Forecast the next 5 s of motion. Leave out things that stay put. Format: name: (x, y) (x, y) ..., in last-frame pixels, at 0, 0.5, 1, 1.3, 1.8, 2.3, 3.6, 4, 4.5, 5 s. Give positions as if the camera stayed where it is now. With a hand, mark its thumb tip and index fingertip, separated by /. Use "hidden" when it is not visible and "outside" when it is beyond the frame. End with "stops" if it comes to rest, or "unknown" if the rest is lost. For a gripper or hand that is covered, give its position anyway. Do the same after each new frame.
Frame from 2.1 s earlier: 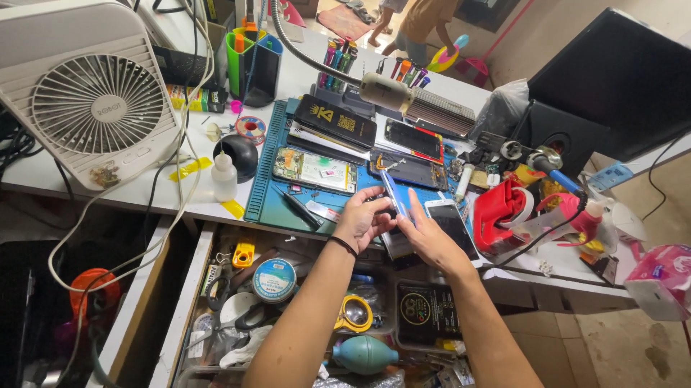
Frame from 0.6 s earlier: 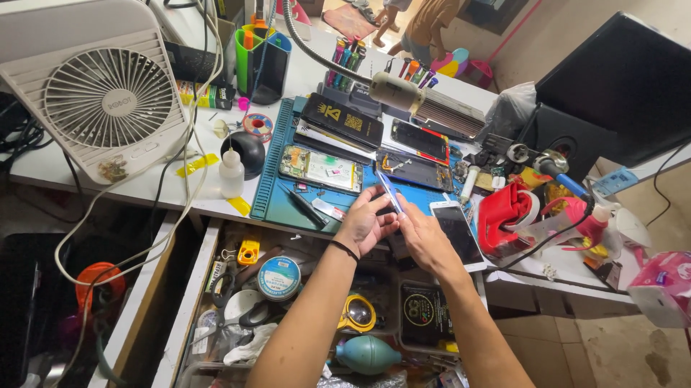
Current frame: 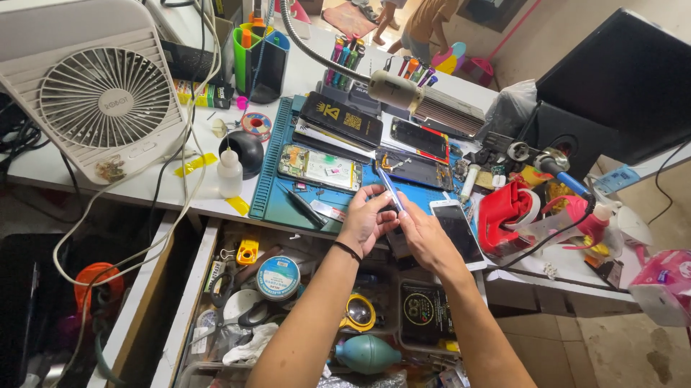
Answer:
left hand: (390, 193)/(384, 190) (390, 196)/(383, 191) (390, 195)/(384, 186) (389, 195)/(381, 182) (387, 193)/(378, 181) (387, 195)/(378, 183) (375, 195)/(366, 186) (374, 198)/(369, 192) (382, 194)/(387, 200) (386, 192)/(387, 199)
right hand: (399, 210)/(392, 187) (401, 210)/(394, 187) (398, 211)/(393, 187) (397, 210)/(391, 186) (397, 210)/(391, 186) (396, 212)/(391, 191) (388, 220)/(415, 181) (396, 217)/(429, 181) stops

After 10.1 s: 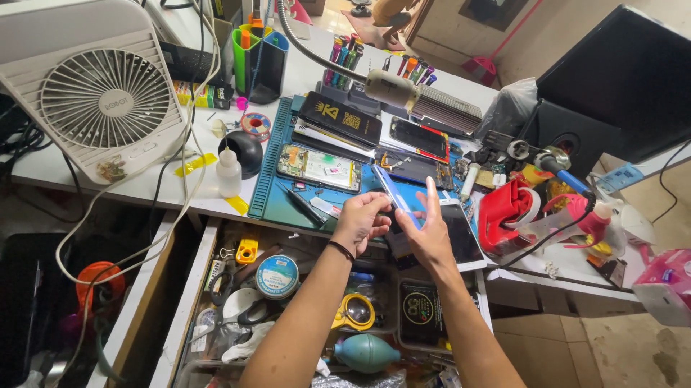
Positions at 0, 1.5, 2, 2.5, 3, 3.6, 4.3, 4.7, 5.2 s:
blue phone back cover: (396, 197) (396, 197) (396, 196) (396, 198) (394, 197) (413, 194) (420, 207) (404, 202) (398, 202)
right hand: (396, 210)/(431, 177) (395, 210)/(433, 176) (395, 210)/(434, 176) (395, 212)/(433, 177) (397, 210)/(433, 178) (420, 212)/(458, 184) (417, 223)/(456, 195) (402, 216)/(436, 187) (396, 214)/(423, 182)

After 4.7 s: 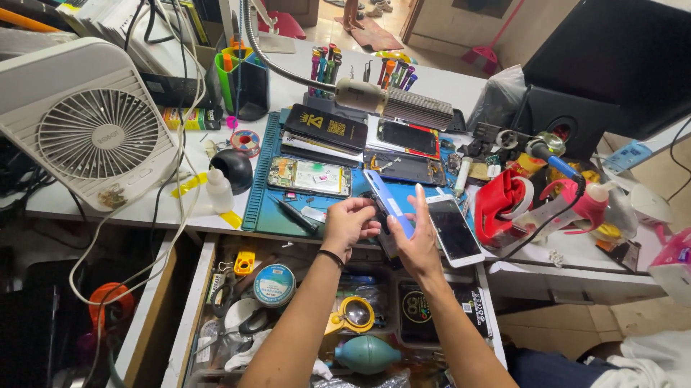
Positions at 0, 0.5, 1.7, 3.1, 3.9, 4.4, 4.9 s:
left hand: (375, 211)/(374, 205) (376, 212)/(374, 204) (380, 208)/(365, 196) stops
right hand: (387, 217)/(420, 185) (383, 215)/(408, 181) (386, 215)/(386, 195) (389, 237)/(385, 201) stops

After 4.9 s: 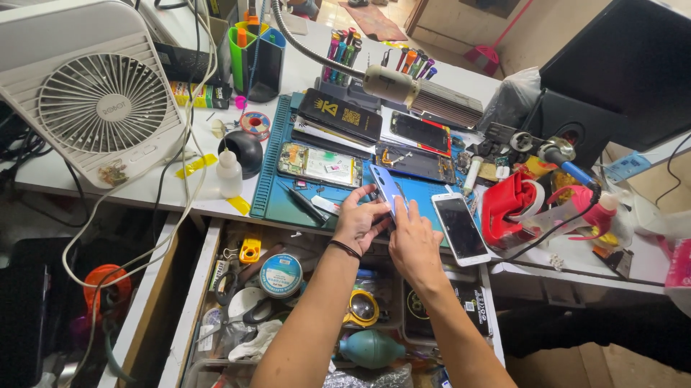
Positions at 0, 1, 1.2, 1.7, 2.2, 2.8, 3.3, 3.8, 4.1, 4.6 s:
blue phone back cover: (390, 194) (391, 194) (390, 193) (389, 198) (394, 213) (394, 218) (381, 219) (393, 220) (395, 220) (420, 231)
black phone body with exposed internals: (390, 222) (390, 222) (390, 222) (390, 222) (418, 227) (451, 232) (441, 233) (430, 233) (442, 235) (484, 244)
left hand: (392, 205)/(375, 185) (384, 198)/(364, 182) (378, 196)/(362, 182) (375, 213)/(360, 195) (370, 235)/(356, 214) (399, 247)/(375, 242) (377, 251)/(367, 241) (403, 262)/(364, 211) (412, 246)/(361, 199) (429, 280)/(382, 214)
right hand: (399, 234)/(398, 199) (397, 232)/(399, 196) (397, 231)/(399, 195) (391, 232)/(394, 196) (407, 227)/(426, 202) (433, 238)/(441, 212) (411, 257)/(403, 246) (400, 238)/(374, 233) (402, 239)/(375, 239) (418, 263)/(397, 242)

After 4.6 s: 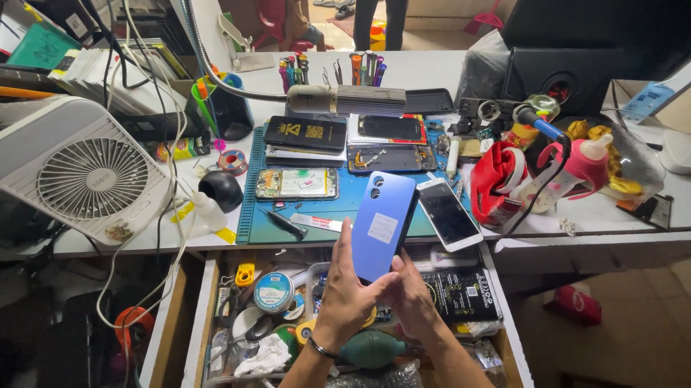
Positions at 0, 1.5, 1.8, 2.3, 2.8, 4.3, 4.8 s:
blue phone back cover: (382, 226) (360, 240) (365, 247) (383, 257) (383, 260) (380, 267) (375, 276)
black phone body with exposed internals: (396, 232) (385, 257) (388, 255) (398, 261) (392, 262) (386, 267) (377, 274)
left hand: (398, 273)/(344, 218) (351, 280)/(327, 239) (361, 284)/(326, 237) (383, 301)/(335, 238) (394, 304)/(352, 246) (400, 304)/(347, 243) (354, 270)/(351, 257)
right hand: (394, 258)/(377, 240) (418, 270)/(380, 253) (418, 269)/(381, 249) (422, 272)/(389, 247) (386, 275)/(385, 250) (398, 272)/(376, 260) (388, 274)/(376, 255)

